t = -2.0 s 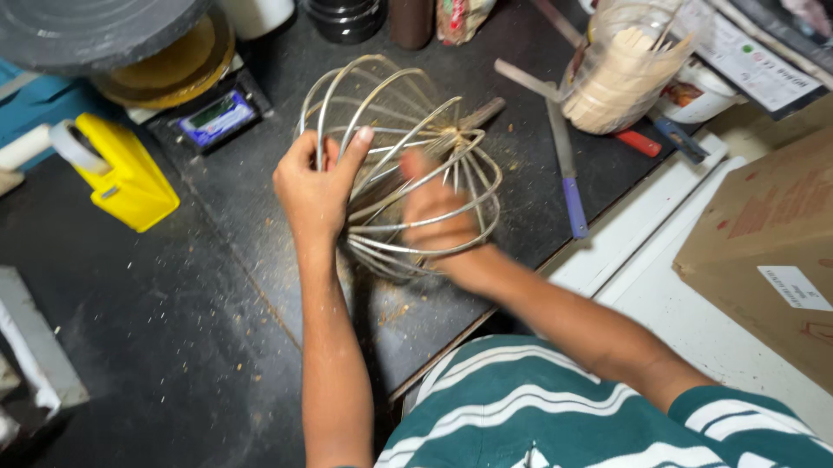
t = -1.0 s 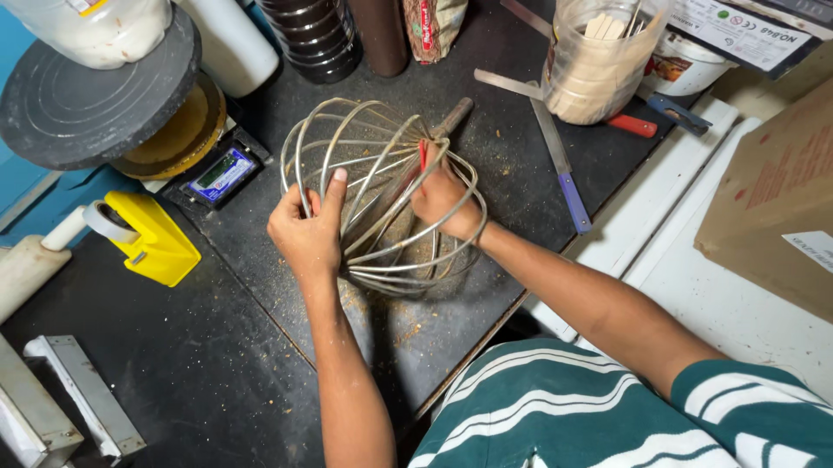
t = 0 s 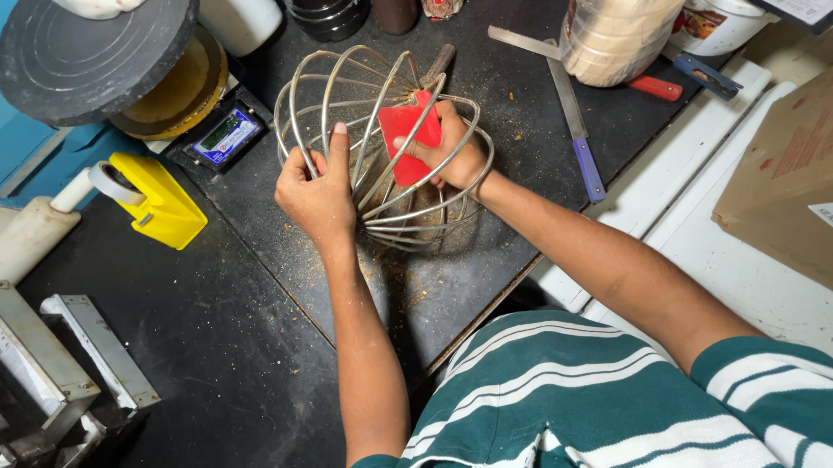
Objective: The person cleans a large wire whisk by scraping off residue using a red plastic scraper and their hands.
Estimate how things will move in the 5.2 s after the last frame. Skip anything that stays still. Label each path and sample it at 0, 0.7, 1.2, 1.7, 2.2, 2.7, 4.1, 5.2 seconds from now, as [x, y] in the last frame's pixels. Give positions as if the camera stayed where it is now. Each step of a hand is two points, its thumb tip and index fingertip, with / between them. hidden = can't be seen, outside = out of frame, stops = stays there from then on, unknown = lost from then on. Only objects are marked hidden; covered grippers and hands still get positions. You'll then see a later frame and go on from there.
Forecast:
red plastic scraper: [411, 138] [385, 182] [399, 171] [405, 143] [394, 152] [394, 145] [423, 99] [446, 178]
left hand: [337, 127]/[330, 175] [344, 130]/[330, 172] [346, 129]/[329, 170] [342, 130]/[330, 171] [352, 131]/[331, 178] [351, 131]/[333, 181] [359, 136]/[336, 181] [348, 131]/[264, 108]
right hand: [396, 144]/[419, 102] [378, 204]/[380, 152] [413, 190]/[391, 145] [429, 161]/[400, 126] [425, 157]/[390, 130] [417, 156]/[391, 126] [441, 133]/[441, 92] [496, 181]/[467, 156]

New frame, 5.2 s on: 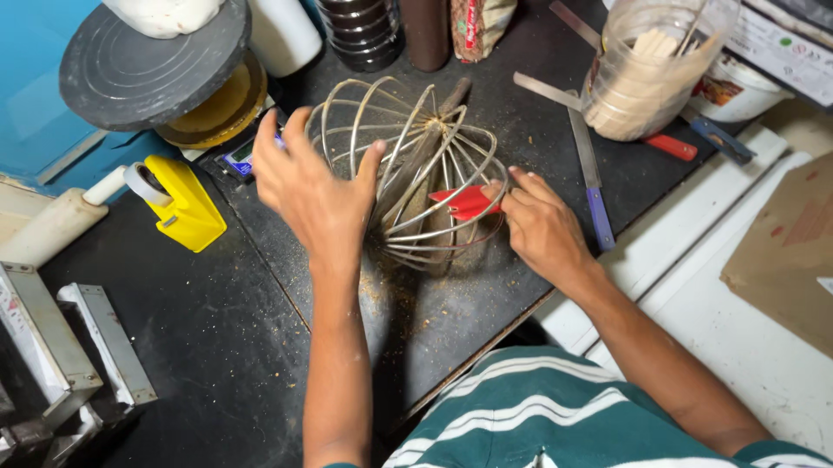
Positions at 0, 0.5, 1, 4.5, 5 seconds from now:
large wire whisk: [409, 172] [393, 153] [385, 152] hidden [393, 165]
red plastic scraper: [466, 203] [442, 157] [449, 153] [498, 192] [489, 174]
left hand: [379, 149]/[306, 121] [326, 102]/[327, 105] [318, 110]/[312, 111] unknown
right hand: [514, 211]/[488, 184] [500, 156]/[479, 142] [491, 145]/[473, 139] [481, 187]/[462, 174] [526, 158]/[469, 156]

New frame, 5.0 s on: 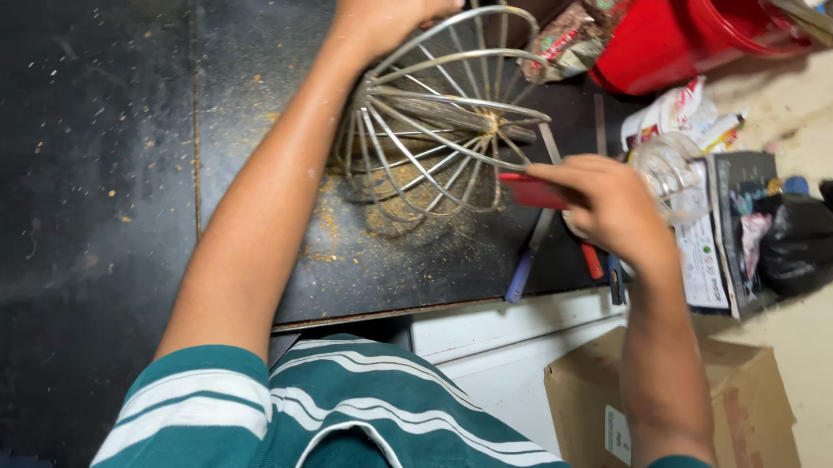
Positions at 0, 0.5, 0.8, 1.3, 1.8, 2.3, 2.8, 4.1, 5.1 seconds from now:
large wire whisk: [440, 113] [445, 112] [448, 111] [437, 105] [447, 116] [456, 120] [465, 124] [482, 102] [448, 78]
red plastic scraper: [540, 191] [542, 158] [519, 145] [526, 169] [534, 204] [510, 270] [462, 238] [448, 220] [505, 250]
right hand: [576, 204]/[543, 165] [578, 158]/[544, 126] [543, 152]/[524, 124] [550, 162]/[532, 138] [552, 186]/[548, 167] [528, 259]/[537, 244] [478, 254]/[474, 228] [463, 230]/[461, 211] [516, 231]/[498, 214]

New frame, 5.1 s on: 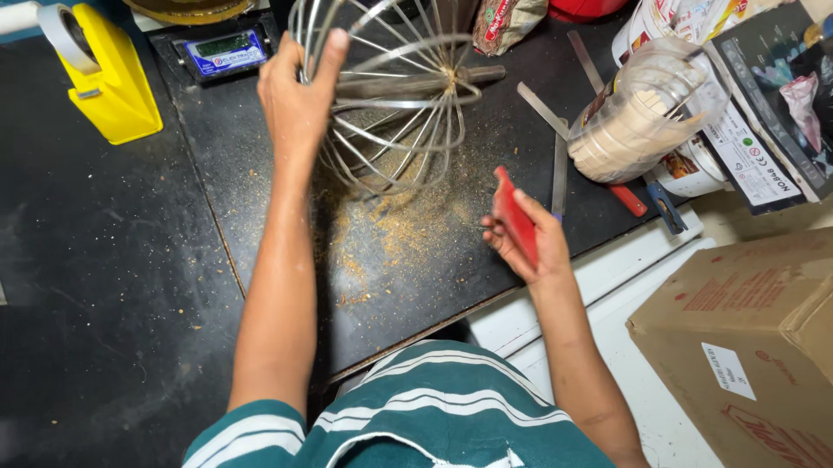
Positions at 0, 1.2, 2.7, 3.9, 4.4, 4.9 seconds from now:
red plastic scraper: [515, 218] [443, 168] [485, 153] [473, 195] [454, 154] [447, 116]
left hand: [343, 41]/[324, 78] [355, 54]/[310, 67] [390, 72]/[330, 76] [383, 73]/[322, 81] [337, 56]/[306, 54] unknown
right hand: [518, 197]/[497, 185] [446, 164]/[452, 158] [496, 166]/[477, 146] [494, 211]/[470, 181] [487, 169]/[465, 146] [477, 137]/[463, 112]

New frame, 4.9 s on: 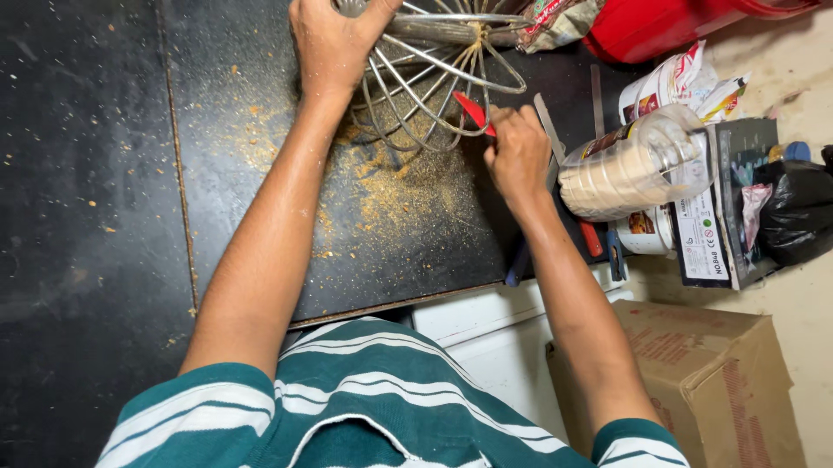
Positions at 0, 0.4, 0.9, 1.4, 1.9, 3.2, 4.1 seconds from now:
large wire whisk: [430, 47] [432, 43] [415, 53] [424, 62] [429, 52] [433, 44] [429, 29]
red plastic scraper: [475, 113] [458, 167] [507, 247] [485, 220] [445, 191] [474, 172] [472, 180]
right hand: [496, 143]/[492, 114] [463, 176]/[462, 170] [507, 249]/[499, 246] [481, 222]/[485, 208] [446, 207]/[449, 186] [467, 184]/[483, 154] [467, 184]/[470, 152]

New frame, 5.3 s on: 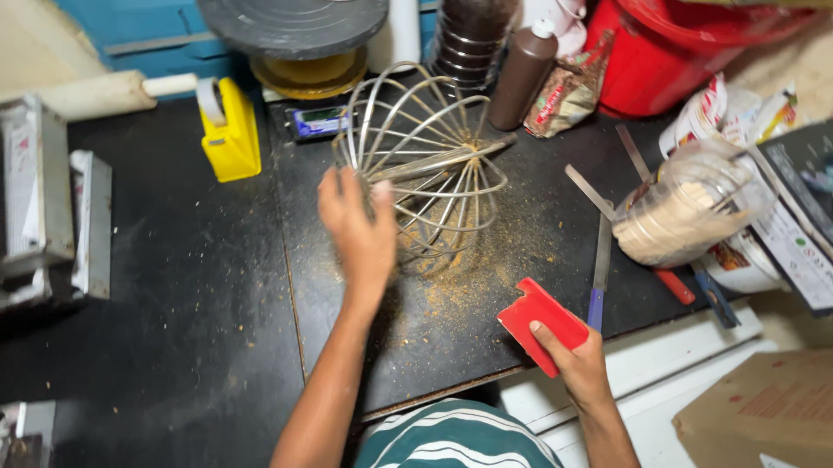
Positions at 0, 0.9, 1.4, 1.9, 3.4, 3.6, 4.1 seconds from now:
large wire whisk: [420, 164] [435, 175] [499, 218] [489, 209] [483, 199] [483, 205] [478, 199]
red plastic scraper: [541, 325] [556, 313] [582, 277] [553, 221] [439, 232] [433, 246] [444, 243]
left hand: [388, 187]/[352, 165] [427, 199]/[410, 180] [481, 225]/[454, 201] [436, 203]/[421, 195] [411, 224]/[414, 225] [415, 235]/[415, 242] [422, 247]/[423, 246]
right hand: [534, 327]/[533, 315] [550, 315]/[561, 298] [575, 282]/[593, 264] [540, 229]/[550, 217] [468, 243]/[450, 225] [461, 255]/[441, 234] [453, 252]/[441, 230]

